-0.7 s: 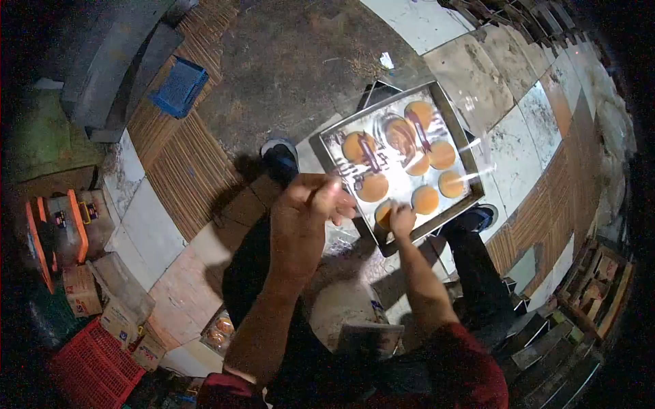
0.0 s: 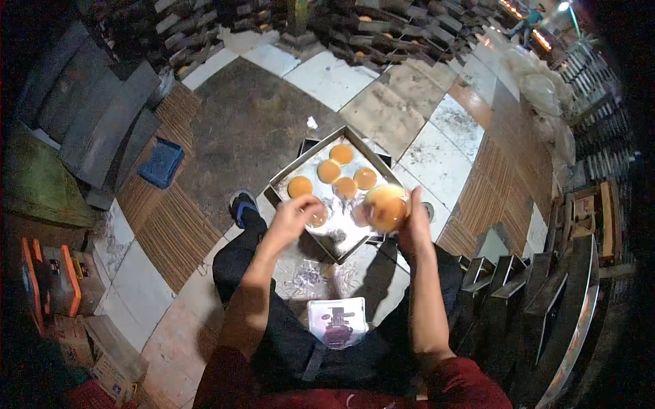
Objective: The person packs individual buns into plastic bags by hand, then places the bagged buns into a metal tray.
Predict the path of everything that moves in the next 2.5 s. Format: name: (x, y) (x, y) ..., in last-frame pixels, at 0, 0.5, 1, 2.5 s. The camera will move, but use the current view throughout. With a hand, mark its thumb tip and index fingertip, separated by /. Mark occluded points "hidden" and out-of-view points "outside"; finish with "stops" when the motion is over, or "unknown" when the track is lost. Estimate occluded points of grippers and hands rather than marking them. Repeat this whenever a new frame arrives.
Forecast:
clear printed plastic bag: (360, 209) (346, 334) (300, 279) (383, 344)
round golden bun: (387, 208) (356, 342) (298, 276) (386, 342)
left hand: (318, 207)/(318, 206) (355, 348)/(327, 277) (260, 261)/(302, 245) (380, 393)/(394, 365)
right hand: (413, 190)/(392, 193) (326, 406)/(358, 356) (326, 316)/(322, 308) (393, 377)/(400, 277)

